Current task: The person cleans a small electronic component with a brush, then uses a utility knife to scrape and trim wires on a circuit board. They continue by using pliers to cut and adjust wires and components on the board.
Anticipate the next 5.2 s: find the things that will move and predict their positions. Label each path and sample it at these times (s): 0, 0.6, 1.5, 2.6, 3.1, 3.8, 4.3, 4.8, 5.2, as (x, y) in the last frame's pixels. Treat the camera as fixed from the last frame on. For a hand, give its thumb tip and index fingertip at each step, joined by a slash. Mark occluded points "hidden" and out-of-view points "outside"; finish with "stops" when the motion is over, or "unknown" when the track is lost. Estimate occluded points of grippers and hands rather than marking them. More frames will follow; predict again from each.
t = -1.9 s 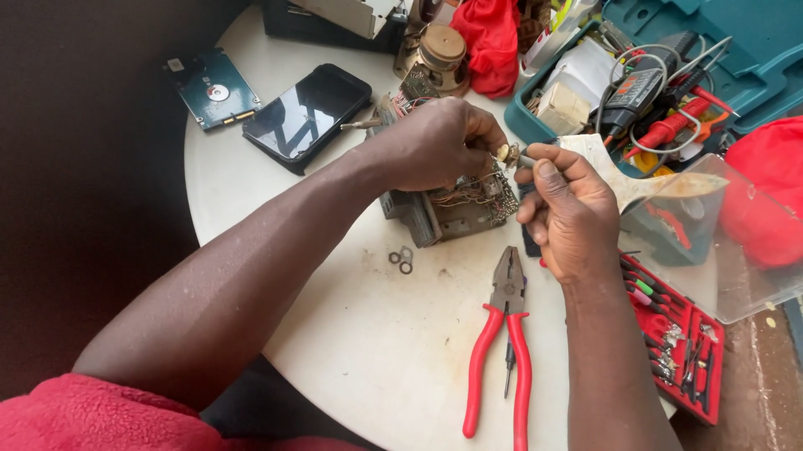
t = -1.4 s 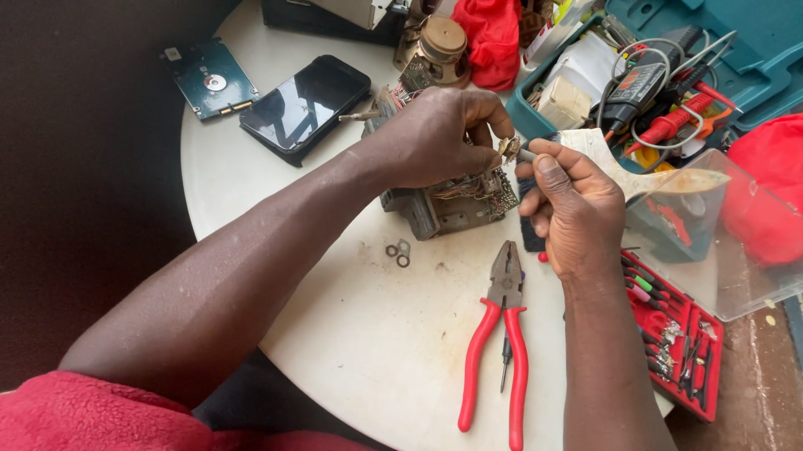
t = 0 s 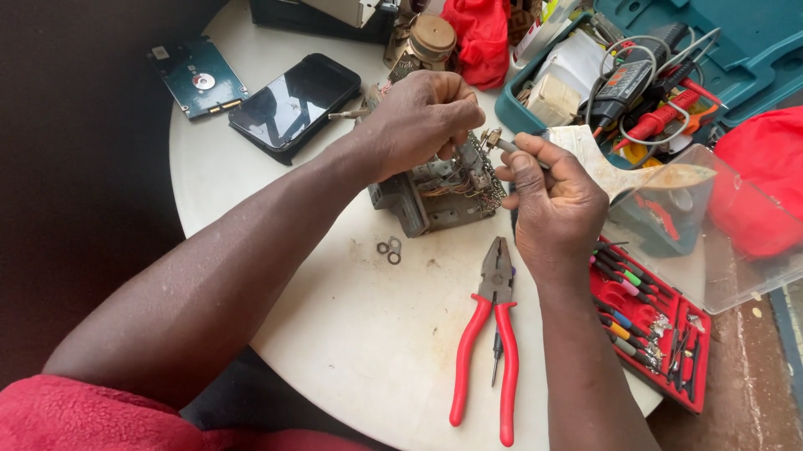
small potentiometer with metal shaft: (494, 139) (492, 138) (489, 130) (488, 142) (488, 145) (489, 149) (482, 140) (482, 137) (478, 130)
wide paintbrush with wooden handle: (602, 172) (602, 172) (616, 178) (706, 152) (607, 158) (696, 143) (635, 197) (669, 161) (625, 158)
left hand: (482, 112)/(470, 126) (482, 154)/(501, 139) (475, 155)/(508, 125) (472, 160)/(501, 143) (490, 165)/(489, 152) (481, 168)/(494, 145) (471, 160)/(481, 132) (472, 156)/(496, 137) (473, 154)/(491, 135)
right hand: (518, 154)/(519, 136) (518, 156)/(522, 142) (574, 196)/(644, 195) (644, 217)/(700, 152) (575, 209)/(621, 160) (644, 200)/(690, 174) (612, 219)/(643, 208) (617, 210)/(721, 170) (551, 168)/(643, 143)

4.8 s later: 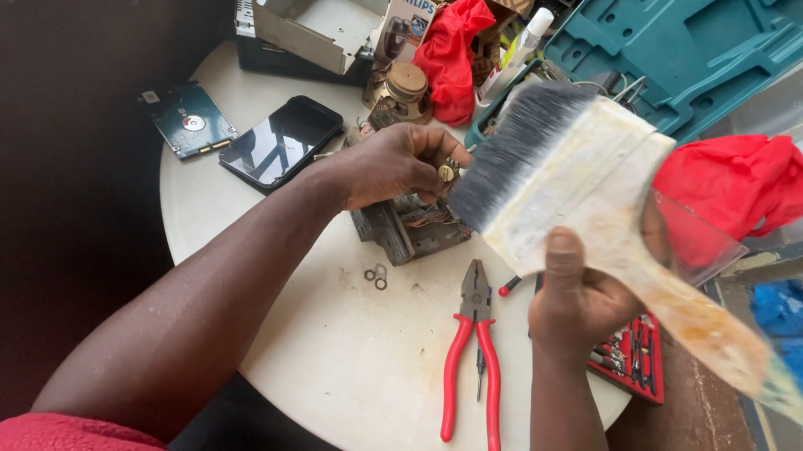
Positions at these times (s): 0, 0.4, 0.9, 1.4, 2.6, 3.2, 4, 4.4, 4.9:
wide paintbrush with wooden handle: (590, 200) (553, 195) (594, 219) (600, 214) (553, 223) (612, 214) (553, 255) (561, 260) (561, 260)
left hand: (442, 188)/(462, 171) (442, 186)/(457, 169) (438, 168)/(462, 161) (433, 185)/(472, 145) (442, 163)/(456, 142) (441, 159)/(448, 150) (435, 150)/(441, 144) stops
right hand: (564, 234)/(640, 199) (509, 198)/(581, 177) (570, 238)/(637, 207) (587, 236)/(637, 213) (548, 236)/(588, 206) (619, 212)/(642, 207) (562, 232)/(564, 235) (432, 227)/(425, 213) (439, 223)/(431, 218)

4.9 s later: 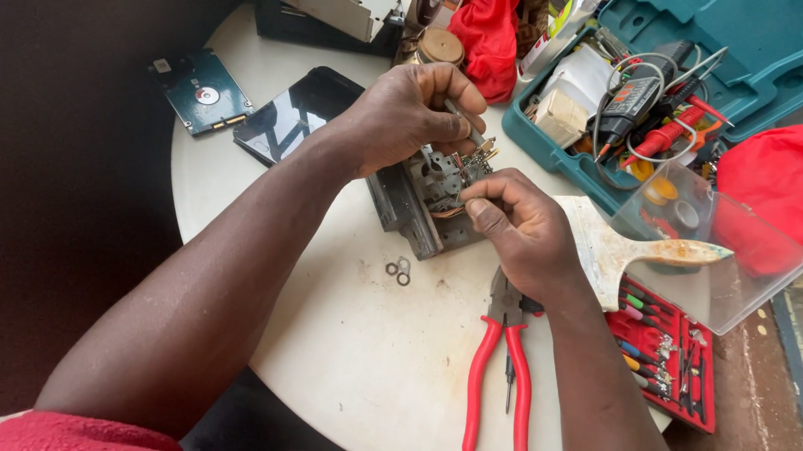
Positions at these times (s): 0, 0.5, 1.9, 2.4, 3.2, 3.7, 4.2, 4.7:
small potentiometer with metal shaft: (484, 148) (484, 148) (480, 169) (481, 169) (489, 144) (491, 148) (490, 147) (471, 133)
left hand: (470, 128)/(481, 115) (468, 127)/(482, 114) (461, 149)/(491, 128) (464, 149)/(487, 133) (480, 114)/(483, 105) (474, 122)/(492, 100) (473, 121)/(490, 99) (465, 123)/(488, 115)
right hand: (473, 204)/(463, 199) (482, 196)/(472, 190) (482, 193)/(473, 192) (476, 191)/(469, 194) (492, 201)/(497, 186) (495, 203)/(491, 190) (553, 180)/(538, 170) (470, 203)/(469, 190)

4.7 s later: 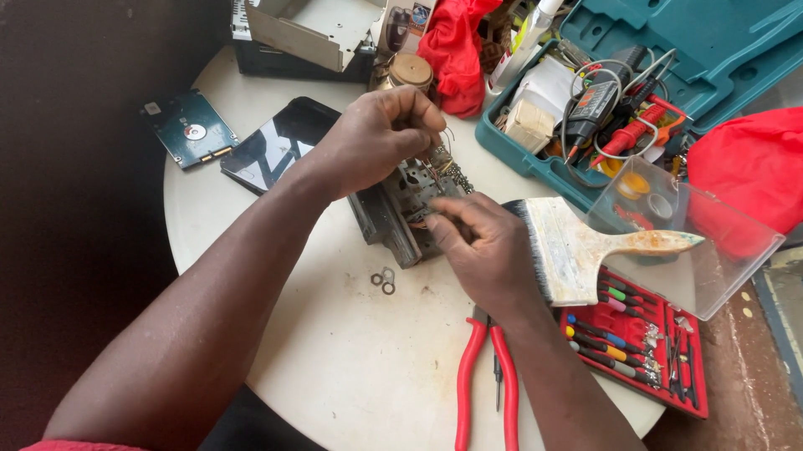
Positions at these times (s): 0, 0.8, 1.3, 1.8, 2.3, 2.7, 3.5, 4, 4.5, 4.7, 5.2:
wide paintbrush with wooden handle: (577, 249) (577, 249) (577, 249) (577, 249) (577, 249) (577, 249) (577, 249) (598, 265) (668, 175) (552, 86) outside
left hand: (423, 142)/(443, 132) (413, 223)/(419, 208) (412, 225)/(412, 215) (412, 227)/(413, 215) (403, 199)/(408, 196) (423, 222)/(427, 213) (429, 219)/(414, 224) (438, 233)/(435, 226) (441, 228)/(436, 230) (440, 234)/(427, 243) (441, 241)/(431, 237)
right hand: (433, 215)/(432, 203) (432, 226)/(430, 214) (430, 225)/(428, 226) (434, 221)/(434, 225) (446, 224)/(448, 229) (438, 227)/(442, 229) (627, 219)/(639, 215) (604, 261)/(697, 256) (695, 188)/(698, 192) (587, 82)/(577, 66) outside

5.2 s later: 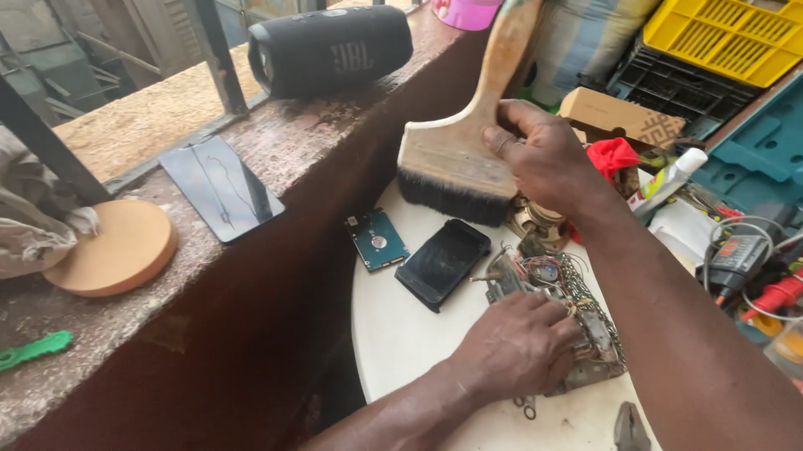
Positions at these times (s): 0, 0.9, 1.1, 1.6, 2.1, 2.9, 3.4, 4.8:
wide paintbrush with wooden handle: (470, 144) outside outside outside outside outside stops
orange-handled cutting pliers: hidden hidden outside outside outside outside (673, 324) (715, 303)
black soldering iron with grey cord: (741, 246) (741, 246) (741, 246) (741, 246) (741, 246) (741, 246) (741, 246) outside
left hand: (570, 348)/(560, 342) (544, 342)/(548, 337) (552, 336)/(556, 336) (561, 328)/(565, 323) (552, 317)/(564, 326) (556, 332)/(564, 337) (553, 329)/(560, 335) (546, 335)/(551, 341)
right hand: (486, 132)/(475, 119) outside outside outside outside outside (661, 356)/(659, 319) outside

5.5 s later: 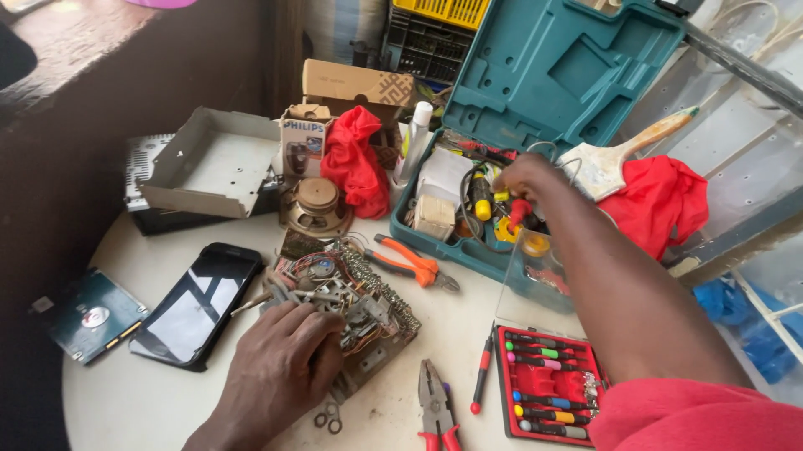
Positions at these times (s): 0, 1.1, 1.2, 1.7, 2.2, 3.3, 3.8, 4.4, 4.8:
yellow blade case: (501, 194) (447, 273) (463, 276) (469, 309) (490, 311) (496, 302) (510, 299) (526, 299) (553, 317)
yellow blade case cap with label: hidden (412, 274) (417, 277) (438, 306) (432, 296) (458, 314) stops
utility knife blade: hidden hidden hidden hidden (458, 294) (466, 283) (463, 275) (471, 267) hidden
left hand: (335, 330)/(339, 329) (414, 292)/(412, 267) (425, 297)/(417, 268) (434, 321)/(433, 297) (436, 314)/(433, 280) (459, 284)/(456, 290) (442, 262)/(440, 270) (431, 247)/(428, 255) (337, 226)/(343, 229)
right hand: (492, 189)/(508, 189) (461, 270)/(447, 257) (458, 278)/(445, 259) (458, 301)/(442, 296) (486, 302)/(468, 302) (488, 295)/(477, 288) (509, 295)/(493, 289) (504, 251)/(502, 238) (407, 228)/(399, 230)

